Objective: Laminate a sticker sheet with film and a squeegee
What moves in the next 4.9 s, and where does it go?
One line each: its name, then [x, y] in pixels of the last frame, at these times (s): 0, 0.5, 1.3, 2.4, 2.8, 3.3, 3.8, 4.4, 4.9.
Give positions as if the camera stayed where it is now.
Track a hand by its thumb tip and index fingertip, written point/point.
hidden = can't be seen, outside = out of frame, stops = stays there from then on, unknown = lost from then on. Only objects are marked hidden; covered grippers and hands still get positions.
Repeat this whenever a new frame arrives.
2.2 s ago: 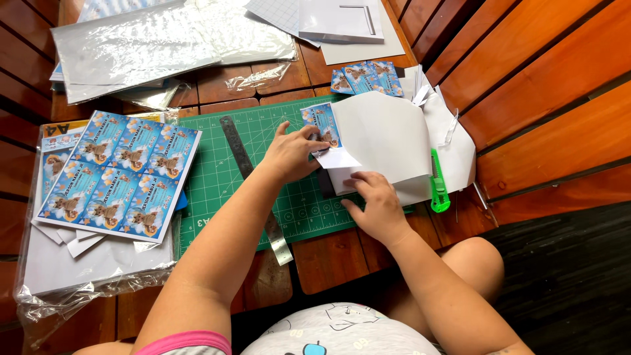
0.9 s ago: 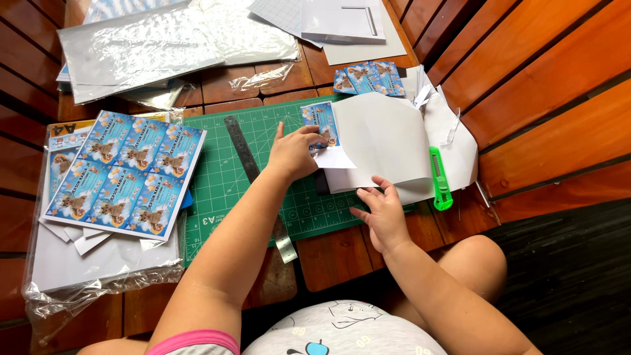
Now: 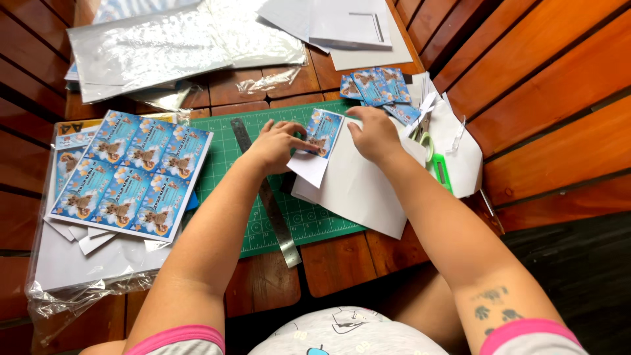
blue printed card strip with white flap: [317, 150] [311, 162] [316, 164] [314, 165] [306, 163] [305, 166] [300, 165] stops
dark adhesive sheet with white backing paper: [360, 182] [343, 209] [325, 228] [333, 226] [339, 226] [337, 232] [331, 227] [321, 227] [325, 226]
left hand: [296, 160]/[316, 149] [290, 159]/[307, 139] [290, 183]/[289, 178] [320, 191]/[310, 181] [338, 174]/[339, 153] [342, 165]/[337, 153] [342, 157]/[336, 164] [342, 162]/[342, 157] [339, 171]/[340, 158]
right hand: [349, 123]/[346, 113] [333, 143]/[330, 137] [330, 177]/[318, 164] [353, 173]/[339, 151] [359, 167]/[340, 137] [359, 190]/[375, 176] [356, 183]/[355, 178] [347, 197]/[353, 201] [366, 157]/[348, 147]

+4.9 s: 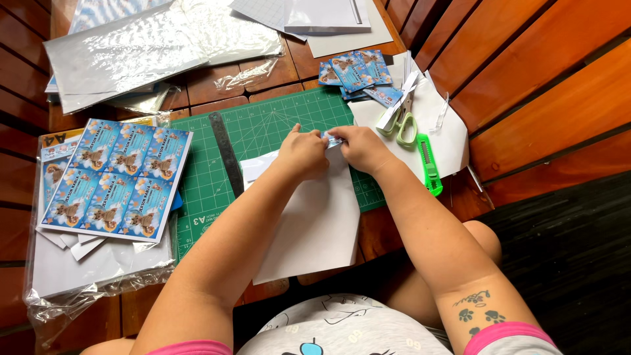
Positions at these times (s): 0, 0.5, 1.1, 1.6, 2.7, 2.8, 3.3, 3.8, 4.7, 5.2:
blue printed card strip with white flap: [278, 158] [276, 155] [277, 159] [287, 159] [295, 158] [296, 158] [305, 148] [302, 148] [287, 136] [296, 133]
dark adhesive sheet with white backing paper: [311, 215] [314, 214] [315, 217] [325, 217] [314, 216] [314, 216] [314, 216] [315, 216] [302, 209] [303, 206]
left hand: [322, 159]/[324, 146] [322, 145]/[327, 140] [324, 151]/[324, 140] [321, 160]/[322, 143] [255, 169]/[244, 170] [255, 168]/[246, 174] [278, 140]/[278, 143] [261, 198]/[257, 184] [271, 216]/[256, 190] [253, 165]/[253, 176]
right hand: [347, 143]/[329, 134] [345, 147]/[345, 118] [347, 143]/[342, 121] [340, 151]/[322, 140] [319, 162]/[295, 153] [318, 163]/[295, 153] [295, 182]/[297, 154] [299, 161]/[295, 151] [299, 154]/[307, 153] [306, 144]/[312, 153]

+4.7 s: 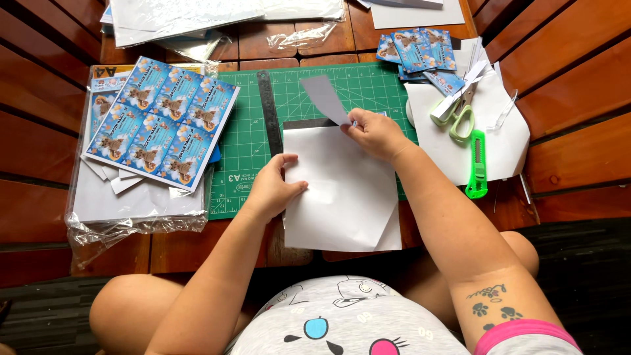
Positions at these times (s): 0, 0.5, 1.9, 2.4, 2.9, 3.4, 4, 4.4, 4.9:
blue printed card strip with white flap: [335, 108] [345, 106] [342, 127] [343, 127] [344, 128] [342, 126] [345, 129] [341, 131] [339, 123]
left hand: [306, 187]/[295, 158] [294, 133]/[291, 144] [296, 150]/[302, 132] [308, 153]/[301, 132] [322, 154]/[329, 128] [334, 158]/[330, 155] [331, 158]/[331, 130] [335, 157]/[316, 160] [331, 148]/[309, 149]
right hand: [344, 129]/[352, 129] [353, 120]/[356, 130] [391, 152]/[403, 142] [392, 150]/[397, 140] [392, 152]/[398, 141] [397, 152]/[401, 142] [397, 152]/[399, 143] [398, 153]/[400, 143] [397, 140]/[406, 126]

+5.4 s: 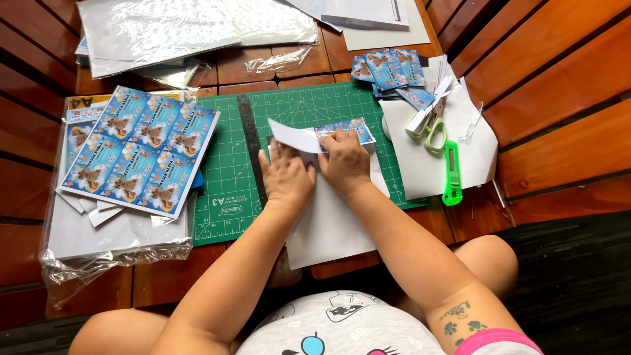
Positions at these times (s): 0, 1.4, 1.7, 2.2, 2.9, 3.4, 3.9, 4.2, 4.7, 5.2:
blue printed card strip with white flap: [319, 137] [321, 131] [335, 121] [330, 123] [322, 132] [322, 134] stops
metal ruler: [257, 166] [257, 166] [257, 166] [258, 174] [259, 157] [327, 214] stops
left hand: [313, 167]/[296, 154] [311, 165]/[309, 148] [270, 142]/[266, 139] [251, 132]/[246, 135] [256, 119]/[237, 113] [326, 178]/[304, 147] [321, 175]/[312, 151] stops
right hand: [320, 154]/[322, 143] [323, 150]/[320, 142] [332, 140]/[333, 149] [326, 146]/[327, 152] [320, 147]/[322, 145] [321, 149]/[325, 154] [323, 155]/[320, 145] stops

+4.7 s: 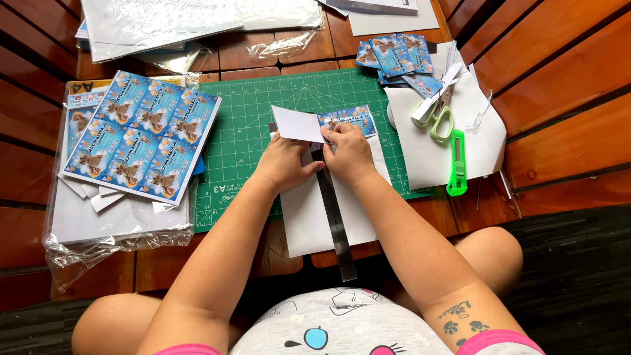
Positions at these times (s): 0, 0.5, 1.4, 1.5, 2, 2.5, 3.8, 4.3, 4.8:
blue printed card strip with white flap: [323, 125] [323, 125] [324, 123] [323, 124] [323, 123] [324, 124] [335, 106] [340, 106] [349, 117]
left hand: [325, 164]/[312, 141] [325, 164]/[312, 143] [326, 165]/[312, 136] [327, 164]/[313, 136] [326, 163]/[312, 138] [326, 164]/[313, 133] [324, 164]/[312, 145] [326, 166]/[320, 115] [327, 165]/[324, 118]
right hand: [326, 145]/[322, 131] [326, 146]/[322, 132] [334, 142]/[322, 134] [334, 143]/[322, 135] [335, 142]/[321, 135] [334, 146]/[320, 138] [334, 120]/[332, 131] [338, 121]/[340, 126] [445, 164]/[468, 146]

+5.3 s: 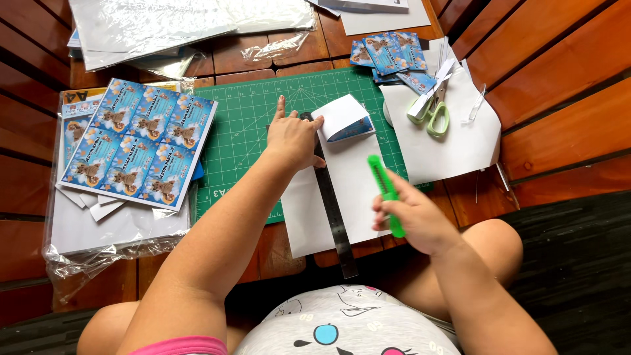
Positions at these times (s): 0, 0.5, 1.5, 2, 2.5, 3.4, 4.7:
blue printed card strip with white flap: [345, 118] [345, 121] [326, 120] stops
green utility knife: [386, 195] [342, 170] [323, 145] [320, 144] [318, 147] [319, 145] [322, 154]
left hand: [326, 167]/[321, 120] [327, 167]/[323, 121] [324, 165]/[314, 134] [324, 163]/[314, 135] [320, 160]/[314, 132] [320, 160]/[313, 133] [325, 165]/[309, 139]
right hand: [384, 204]/[378, 168] [339, 174]/[335, 156] [330, 157]/[326, 132] [329, 156]/[326, 132] [328, 160]/[323, 136] [328, 159]/[324, 133] [334, 170]/[327, 146]

